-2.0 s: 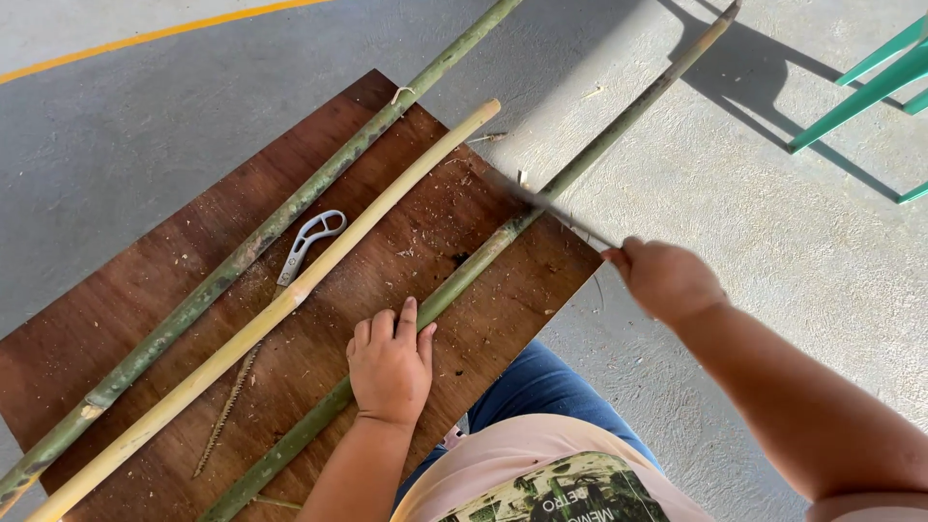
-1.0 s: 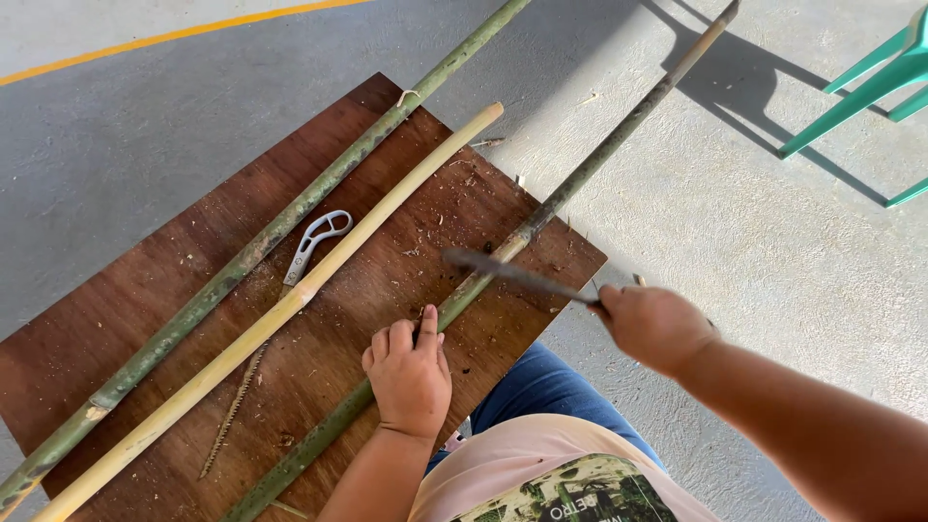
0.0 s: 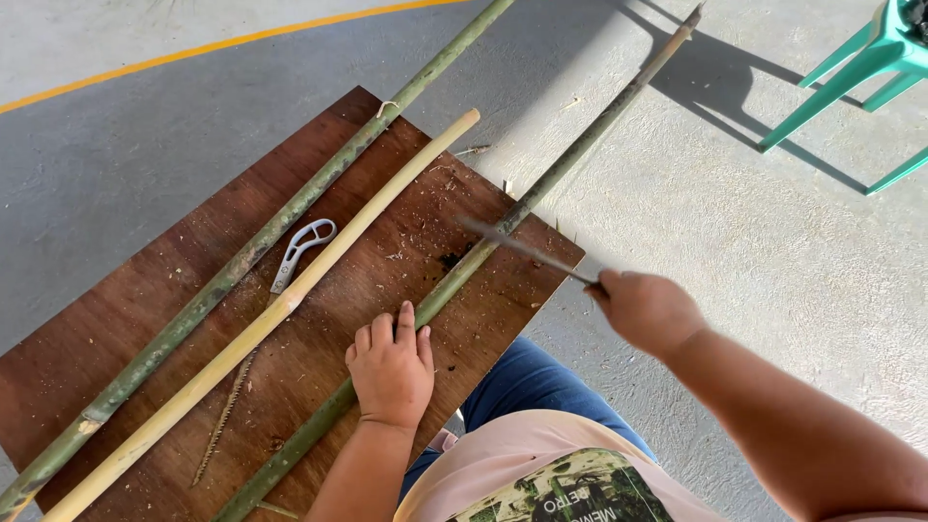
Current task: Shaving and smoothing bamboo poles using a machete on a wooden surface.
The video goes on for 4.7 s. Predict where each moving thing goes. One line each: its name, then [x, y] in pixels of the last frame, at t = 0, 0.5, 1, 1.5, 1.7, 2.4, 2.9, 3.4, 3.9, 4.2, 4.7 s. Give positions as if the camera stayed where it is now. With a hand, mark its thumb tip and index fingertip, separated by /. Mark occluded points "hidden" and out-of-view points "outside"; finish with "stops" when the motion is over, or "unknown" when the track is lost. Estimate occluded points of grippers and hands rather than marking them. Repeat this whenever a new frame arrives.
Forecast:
green bamboo pole: [476, 257] [476, 256] [476, 262] [450, 291] [431, 282] [423, 260] [426, 254] [418, 246] [424, 255] stops
machete: [551, 261] [553, 259] [589, 218] [461, 347] [487, 271] [433, 271] [478, 182] [433, 247] [460, 207] [530, 137] [444, 231]
left hand: [426, 332]/[409, 306] [422, 331]/[402, 308] [431, 331]/[401, 322] [402, 365]/[367, 379] [386, 362]/[349, 379] [387, 334]/[351, 352] [389, 336]/[352, 352] [386, 328]/[347, 334] [390, 328]/[355, 341] [395, 338]/[356, 347] [387, 350]/[359, 355]
right hand: [588, 290]/[612, 297] [587, 286]/[614, 299] [610, 260]/[634, 270] [523, 365]/[531, 353] [547, 299]/[555, 289] [520, 292]/[516, 281] [536, 237]/[535, 223] [516, 271]/[509, 259] [526, 250]/[520, 240] [560, 207]/[570, 204] [509, 275]/[508, 261]

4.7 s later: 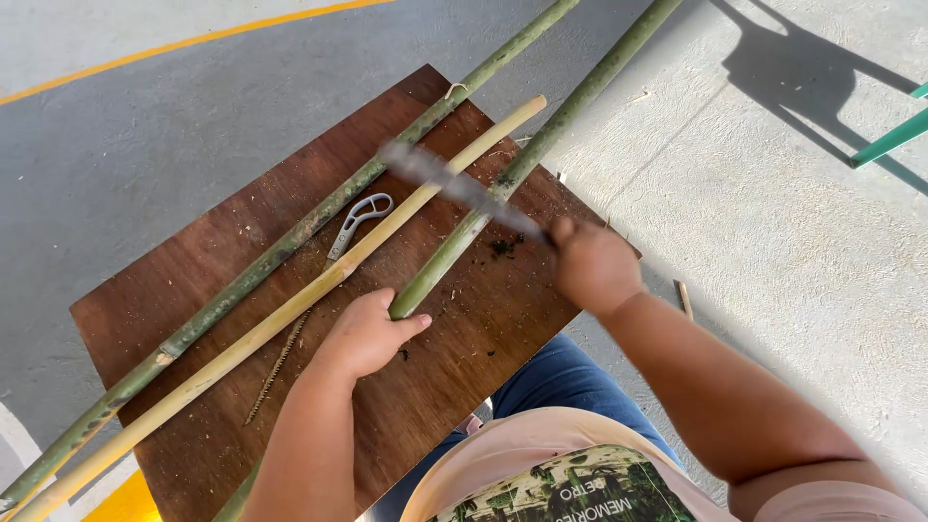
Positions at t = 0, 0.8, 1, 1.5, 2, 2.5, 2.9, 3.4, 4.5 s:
green bamboo pole: [473, 223] [476, 232] [480, 231] [480, 219] [483, 215] [482, 225] [466, 228] [436, 233] [434, 231]
machete: [493, 207] [480, 226] [533, 155] [470, 243] [513, 155] [565, 137] [537, 141] [459, 225] [423, 248]
left hand: [428, 315]/[401, 317] [435, 323]/[415, 321] [436, 324]/[416, 325] [434, 312]/[409, 309] [432, 312]/[409, 310] [434, 321]/[406, 300] [419, 312]/[391, 295] [410, 301]/[378, 309] [410, 300]/[383, 303]
right hand: [554, 256]/[554, 242] [556, 252]/[547, 239] [573, 223]/[576, 217] [566, 251]/[556, 240] [565, 220]/[562, 211] [581, 213]/[588, 210] [557, 220]/[569, 218] [524, 268]/[524, 255] [506, 267]/[497, 263]

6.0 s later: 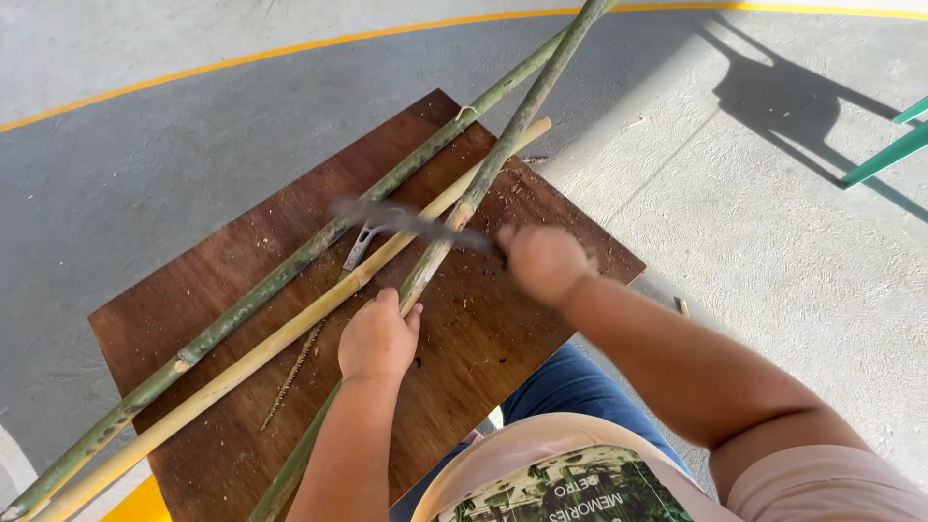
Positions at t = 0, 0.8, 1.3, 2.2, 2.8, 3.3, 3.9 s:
green bamboo pole: [447, 236] [438, 256] [426, 275] [386, 254] [422, 271] [413, 254] [433, 277]
machete: [447, 233] [536, 140] [467, 263] [408, 281] [423, 303] [441, 214] [504, 181]
left hand: [419, 305]/[396, 309] [398, 341]/[375, 346] [384, 355]/[361, 357] [371, 340]/[355, 346] [388, 359]/[379, 361] [379, 358]/[371, 356] [398, 374]/[383, 376]
right hand: [526, 255]/[518, 255] [585, 195]/[585, 188] [549, 273]/[537, 265] [494, 275]/[487, 263] [507, 283]/[500, 279] [506, 262]/[508, 250] [561, 220]/[558, 214]

